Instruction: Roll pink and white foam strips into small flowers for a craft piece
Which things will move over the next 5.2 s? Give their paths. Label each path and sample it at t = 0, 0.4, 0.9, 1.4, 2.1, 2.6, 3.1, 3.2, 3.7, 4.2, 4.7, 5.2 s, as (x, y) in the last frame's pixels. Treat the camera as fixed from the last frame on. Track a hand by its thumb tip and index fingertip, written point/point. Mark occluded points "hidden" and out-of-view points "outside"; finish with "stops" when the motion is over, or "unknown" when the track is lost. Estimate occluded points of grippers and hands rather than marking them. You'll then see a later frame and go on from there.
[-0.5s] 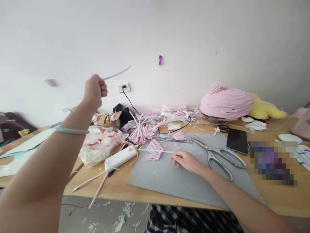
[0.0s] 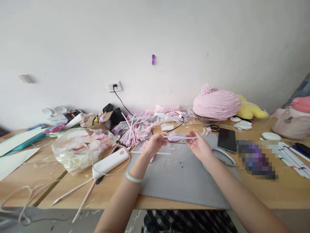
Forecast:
pale pink-white pipe cleaner: (180, 138) (175, 151) (175, 161) (174, 156) (168, 154) (167, 161) (172, 150) (173, 147) (174, 142) (168, 145) (167, 144) (170, 154)
straight white pipe cleaner: (152, 153) (152, 153) (152, 153) (152, 153) (152, 153) (152, 153) (152, 153) (153, 151) (156, 141) (167, 142) (167, 141) (175, 162)
left hand: (163, 136)/(163, 140) (157, 132)/(155, 140) (172, 140)/(170, 142) (158, 133)/(157, 139) (157, 134)/(158, 140) (158, 147)/(159, 148) (148, 153)/(154, 146) (146, 152)/(153, 143) (160, 142)/(158, 140) (168, 144)/(171, 143) (168, 141)/(166, 145) (169, 160)/(165, 159)
right hand: (194, 131)/(191, 132) (191, 132)/(189, 136) (176, 141)/(174, 140) (186, 138)/(186, 135) (164, 157)/(163, 151) (163, 163)/(164, 159) (171, 152)/(172, 153) (173, 149)/(174, 151) (173, 143)/(170, 149) (169, 147)/(169, 155) (168, 147)/(168, 157) (172, 156)/(175, 158)

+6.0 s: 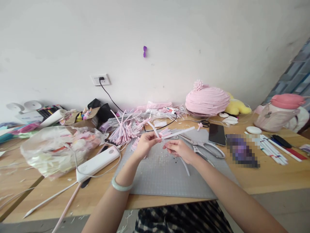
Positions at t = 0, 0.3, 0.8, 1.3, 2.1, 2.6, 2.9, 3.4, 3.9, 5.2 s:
pale pink-white pipe cleaner: (163, 142) (164, 149) (163, 142) (164, 145) (164, 138) (164, 149) (163, 140) (165, 143) (165, 158) (166, 132)
straight white pipe cleaner: (169, 137) (173, 154) (163, 143) (172, 146) (164, 137) (168, 151) (164, 141) (168, 144) (168, 160) (165, 135)
left hand: (162, 139)/(161, 139) (162, 152)/(159, 152) (159, 142)/(161, 144) (163, 146)/(166, 146) (161, 139)/(163, 139) (159, 150)/(161, 151) (157, 143)/(159, 143) (161, 146)/(163, 146) (159, 157)/(161, 159) (166, 137)/(165, 138)
right hand: (164, 144)/(163, 149) (166, 148)/(169, 151) (167, 144)/(168, 152) (167, 146)/(167, 150) (167, 143)/(167, 150) (170, 147)/(173, 151) (169, 145)/(168, 150) (171, 145)/(172, 147) (171, 153)/(174, 155) (178, 131)/(177, 129)

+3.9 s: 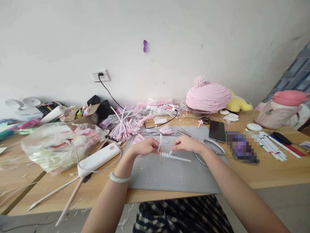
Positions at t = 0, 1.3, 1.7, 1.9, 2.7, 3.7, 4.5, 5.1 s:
pale pink-white pipe cleaner: (165, 155) (166, 129) (168, 130) (171, 131) (175, 135) (176, 140) (172, 154) (170, 145)
straight white pipe cleaner: (169, 156) (165, 131) (168, 132) (171, 131) (175, 135) (175, 142) (172, 155) (170, 145)
left hand: (159, 154)/(161, 155) (166, 134)/(165, 135) (165, 137)/(166, 135) (167, 137)/(169, 135) (173, 142)/(171, 142) (175, 149)/(174, 148) (174, 144)/(173, 146) (168, 137)/(166, 138)
right hand: (171, 149)/(174, 151) (178, 128)/(178, 126) (172, 130)/(170, 132) (177, 127)/(174, 129) (177, 130)/(178, 128) (177, 133)/(178, 133) (167, 138)/(165, 137) (177, 139)/(166, 139)

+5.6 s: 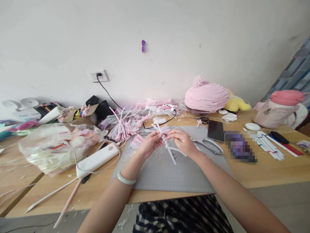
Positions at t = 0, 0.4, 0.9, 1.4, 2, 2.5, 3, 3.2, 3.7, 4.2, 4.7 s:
pale pink-white pipe cleaner: (166, 142) (164, 141) (163, 137) (165, 134) (166, 131) (176, 125) (168, 132) (168, 135) (167, 135) (165, 133) (165, 134)
straight white pipe cleaner: (166, 143) (164, 140) (161, 136) (162, 133) (152, 127) (139, 152) (144, 143) stops
left hand: (164, 134)/(162, 136) (162, 132)/(159, 134) (155, 129)/(155, 130) (155, 128)/(155, 130) (135, 122)/(137, 122) (140, 128)/(138, 128) (163, 133)/(162, 127) (168, 137)/(166, 131) (167, 136)/(165, 135) stops
right hand: (175, 139)/(165, 141) (175, 139)/(165, 142) (175, 139)/(170, 133) (169, 134)/(167, 133) (173, 130)/(174, 131) (181, 124)/(182, 124) (174, 129)/(174, 129) (172, 131)/(173, 126) (176, 128)/(175, 123) (175, 135)/(167, 129) (174, 137)/(166, 131)

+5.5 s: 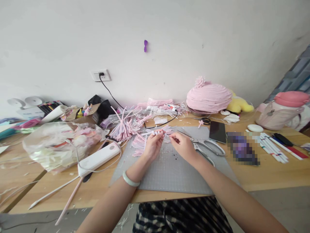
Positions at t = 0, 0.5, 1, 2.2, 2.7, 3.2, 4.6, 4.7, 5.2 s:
left hand: (163, 133)/(161, 131) (165, 134)/(164, 132) (168, 136)/(167, 134) (167, 135)/(166, 134) (167, 135)/(165, 134) (168, 137)/(167, 133) (170, 139)/(168, 138) (170, 139)/(168, 137) (168, 136)/(167, 134)
right hand: (171, 138)/(168, 138) (170, 138)/(169, 140) (170, 138)/(166, 134) (175, 137)/(168, 138) (174, 132)/(173, 132) (173, 133)/(172, 133) (172, 137)/(170, 137) (171, 137)/(170, 137) (170, 134)/(170, 134)

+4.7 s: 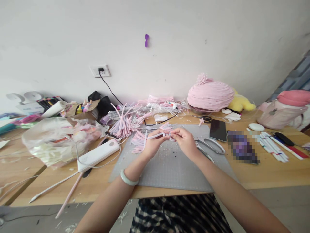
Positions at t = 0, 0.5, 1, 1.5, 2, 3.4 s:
left hand: (170, 137)/(168, 135) (168, 134)/(167, 131) stops

